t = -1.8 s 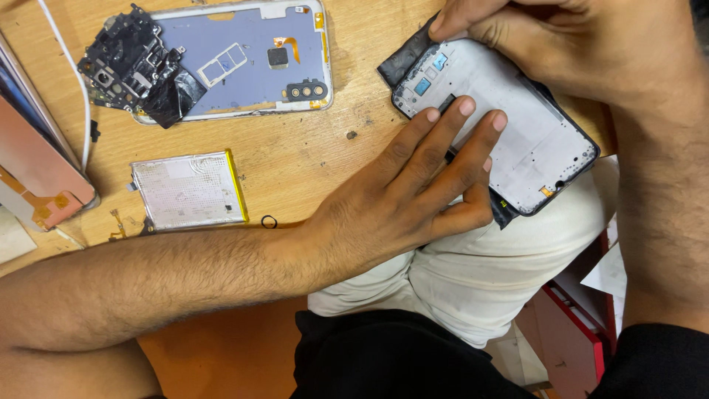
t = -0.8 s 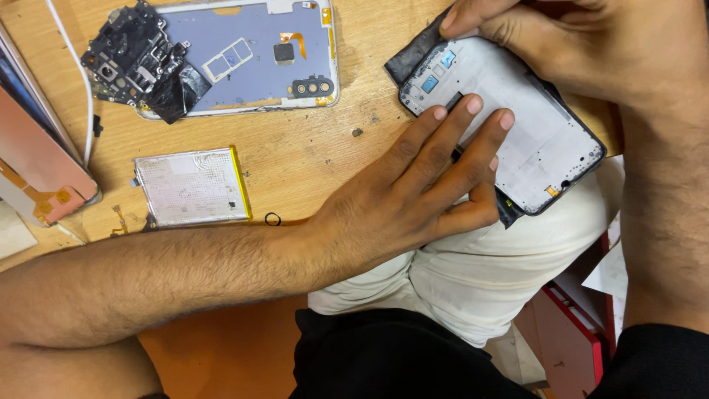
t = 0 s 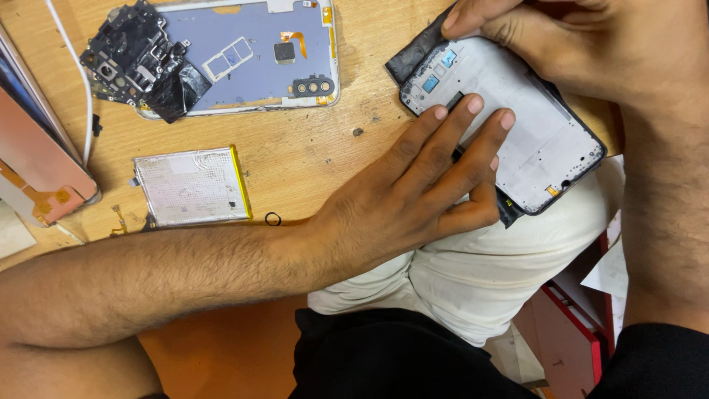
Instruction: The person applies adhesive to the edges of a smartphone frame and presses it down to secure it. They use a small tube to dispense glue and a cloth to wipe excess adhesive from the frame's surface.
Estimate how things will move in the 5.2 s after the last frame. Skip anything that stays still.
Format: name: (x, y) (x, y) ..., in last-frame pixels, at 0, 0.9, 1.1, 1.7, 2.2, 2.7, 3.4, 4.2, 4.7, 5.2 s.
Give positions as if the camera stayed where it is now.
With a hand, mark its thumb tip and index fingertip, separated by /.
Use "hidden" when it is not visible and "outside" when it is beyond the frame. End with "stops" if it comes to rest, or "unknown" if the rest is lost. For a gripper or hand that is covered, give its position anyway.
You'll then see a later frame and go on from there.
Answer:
silver smartphone frame with black rim: (503, 123) (505, 123) (505, 124) (501, 127) (505, 130) (457, 137) (466, 130) (474, 122) stops
flat black pad with yellow tab: (494, 119) (494, 119) (494, 119) (494, 119) (499, 108) (458, 127) (467, 115) (469, 96) stops
left hand: (450, 195)/(454, 167) (450, 195)/(454, 168) (450, 194)/(454, 167) (458, 191)/(462, 173) (483, 201)/(484, 191) (434, 264)/(441, 205) (421, 235)/(460, 175) (426, 225)/(461, 166) stops
right hand: (504, 18)/(483, 28) (503, 14)/(486, 28) (502, 17)/(483, 27) (492, 21)/(484, 21) outside outside outside outside outside outside

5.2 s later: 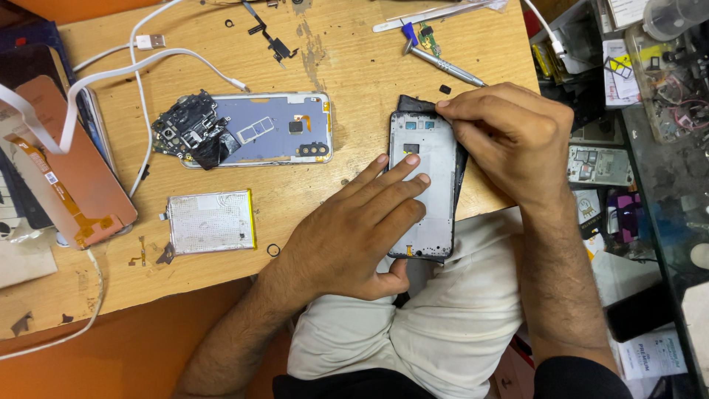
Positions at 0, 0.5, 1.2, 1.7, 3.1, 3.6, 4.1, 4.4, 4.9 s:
right hand: (450, 110)/(450, 109) (449, 111)/(450, 109) (448, 112)/(447, 107) (450, 112)/(451, 107) (455, 107)/(446, 99) (451, 111)/(446, 104) (418, 114)/(425, 109) (413, 118)/(416, 114) (420, 119)/(419, 107)

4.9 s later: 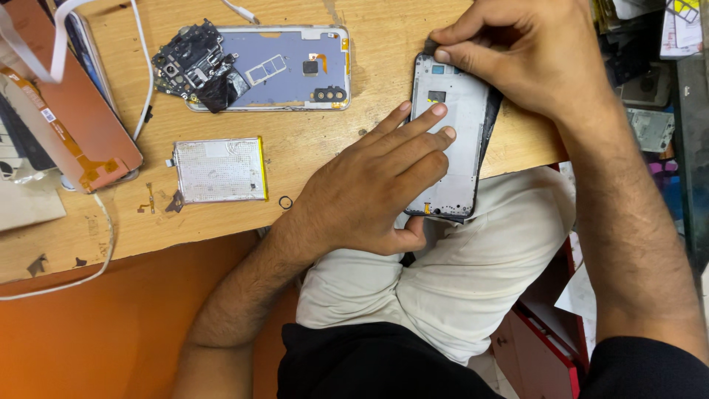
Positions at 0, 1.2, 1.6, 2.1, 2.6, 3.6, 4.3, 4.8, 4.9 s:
silver smartphone frame with black rim: (446, 135) (445, 133) (445, 134) (447, 134) (447, 133) (445, 133) (441, 137) (404, 105) (391, 99)
flat black pad with yellow tab: (453, 130) (453, 130) (453, 130) (453, 130) (453, 130) (453, 130) (453, 130) (415, 105) (405, 101)
small dark rectangular blade: (432, 48) (421, 38) (421, 41) (420, 42) (417, 45) (415, 43) (391, 14) stops
left hand: (411, 214)/(434, 170) (414, 209)/(439, 159) (410, 205)/(438, 160) (411, 211)/(439, 163) (414, 212)/(440, 166) (410, 209)/(437, 167) (410, 225)/(470, 188) (422, 206)/(431, 169) (419, 190)/(431, 153)
right hand: (450, 51)/(450, 35) (447, 39)/(441, 35) (447, 39)/(441, 33) (434, 41)/(440, 36) (437, 41)/(438, 31) (426, 43)/(430, 27) outside (472, 102)/(494, 94) (489, 119)/(503, 114)

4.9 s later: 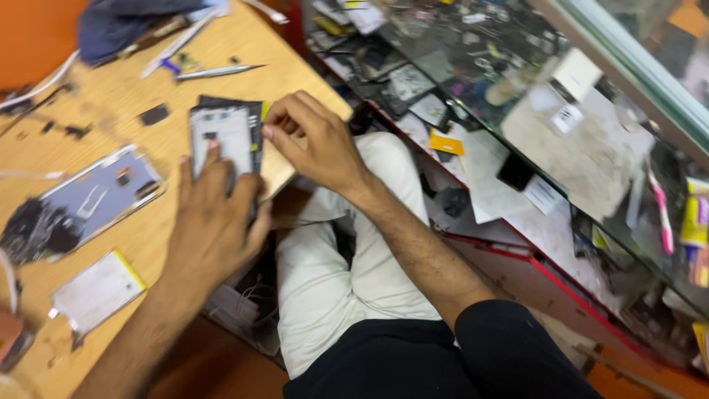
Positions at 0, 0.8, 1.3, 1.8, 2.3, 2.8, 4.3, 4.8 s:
silver smartphone frame with black rim: (223, 157) (246, 150) (249, 151) (249, 151) (249, 151) (257, 142) (255, 137) (253, 146)
flat black pad with yellow tab: (230, 153) (254, 149) stops
blue cloth: (124, 24) (281, 151) (364, 217) (354, 208) (382, 194) (314, 122) (302, 129) (294, 122)
left hand: (267, 208)/(255, 178) (272, 207)/(245, 170) (361, 250)/(333, 213) (353, 232)/(338, 231) (336, 211)/(313, 213) (275, 157)/(245, 131) (269, 154)/(242, 130) (278, 162)/(248, 136)

